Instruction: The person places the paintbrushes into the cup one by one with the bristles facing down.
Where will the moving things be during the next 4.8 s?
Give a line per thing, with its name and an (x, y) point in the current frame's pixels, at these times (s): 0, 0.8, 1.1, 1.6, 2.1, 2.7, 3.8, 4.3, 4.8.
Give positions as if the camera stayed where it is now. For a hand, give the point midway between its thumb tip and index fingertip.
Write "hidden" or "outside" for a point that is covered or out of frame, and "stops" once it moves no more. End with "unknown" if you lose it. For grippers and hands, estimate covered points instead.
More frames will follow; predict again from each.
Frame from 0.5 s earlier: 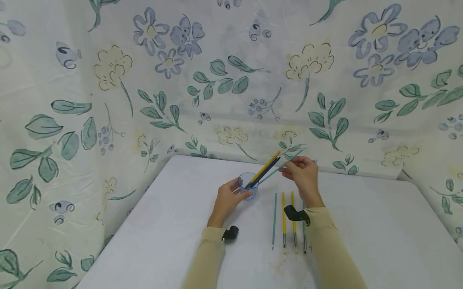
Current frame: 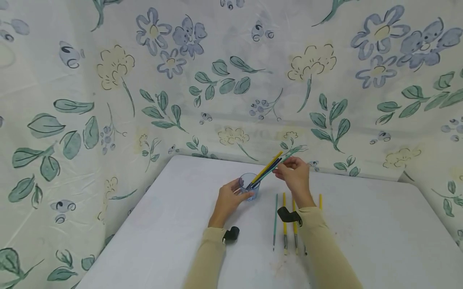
right hand: (268, 163) (263, 167) (265, 167) (281, 169) (307, 178) (316, 195) (311, 209) stops

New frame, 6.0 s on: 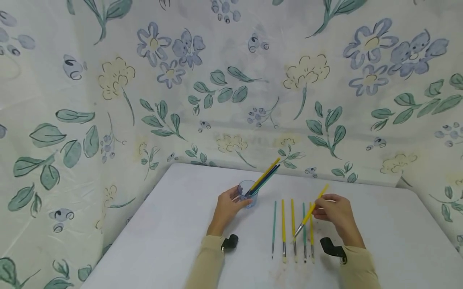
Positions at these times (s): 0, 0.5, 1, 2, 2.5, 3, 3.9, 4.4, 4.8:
wide yellow paintbrush: (310, 214) (299, 209) (291, 196) (275, 176) (271, 177) (268, 182) (263, 184) stops
right hand: (305, 199) (293, 194) (287, 183) (272, 167) (267, 170) (265, 173) (280, 181) (293, 190) (299, 193)

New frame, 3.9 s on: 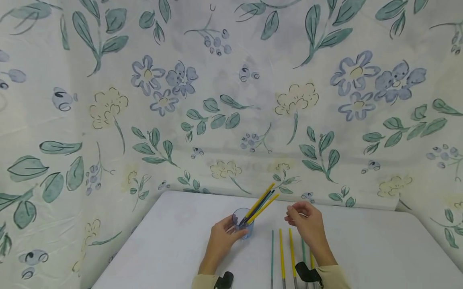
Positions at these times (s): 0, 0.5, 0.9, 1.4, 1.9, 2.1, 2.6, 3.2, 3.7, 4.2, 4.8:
thin yellow paintbrush: (312, 262) (312, 262) (312, 262) (312, 262) (312, 262) (312, 262) (319, 260) (323, 259) (302, 227) (279, 202) (265, 200)
right hand: (277, 206) (291, 215) (297, 219) (301, 217) (301, 226) (301, 233) (303, 244) (306, 238) (296, 212) (275, 194) (259, 193)

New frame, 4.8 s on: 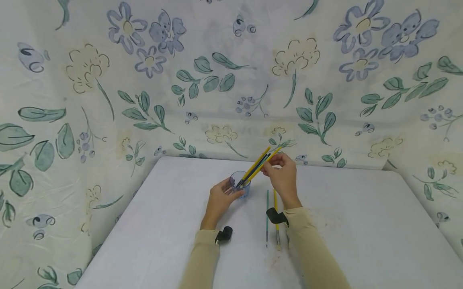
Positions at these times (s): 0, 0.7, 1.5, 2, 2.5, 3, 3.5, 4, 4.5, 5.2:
teal paintbrush: (296, 220) (296, 220) (296, 220) (296, 220) (296, 220) (299, 221) (304, 225) (295, 212) (287, 198) (279, 180)
right hand: (255, 161) (251, 165) (284, 179) (284, 188) (286, 200) (287, 204) (286, 207) (283, 194) (280, 182) (277, 168)

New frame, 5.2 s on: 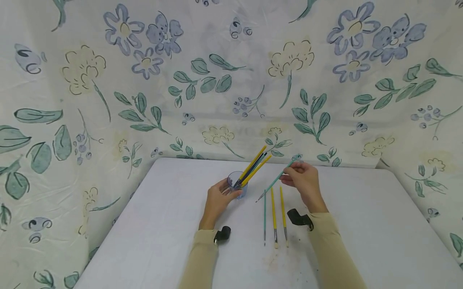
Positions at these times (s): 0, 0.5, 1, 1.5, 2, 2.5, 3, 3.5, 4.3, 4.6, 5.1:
teal paintbrush: (276, 179) (271, 168) (263, 163) (256, 167) (253, 170) stops
right hand: (274, 168) (268, 159) (258, 158) (251, 160) (249, 163) (261, 167) (272, 183) (271, 196) (272, 203) (272, 204) (271, 193)

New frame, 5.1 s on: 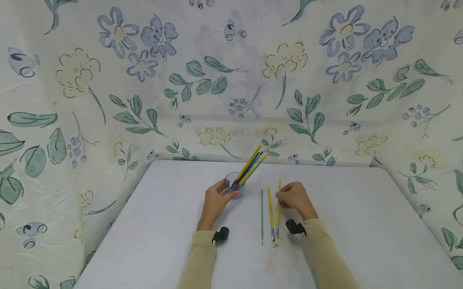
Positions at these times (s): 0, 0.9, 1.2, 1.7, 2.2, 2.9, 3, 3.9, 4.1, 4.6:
flat yellow paintbrush: (279, 211) (270, 183) (268, 175) (264, 166) (258, 163) (253, 167) (253, 167) (251, 172) stops
right hand: (267, 193) (268, 171) (266, 165) (261, 158) (254, 155) (248, 159) (248, 159) (253, 162) (256, 165) (261, 178)

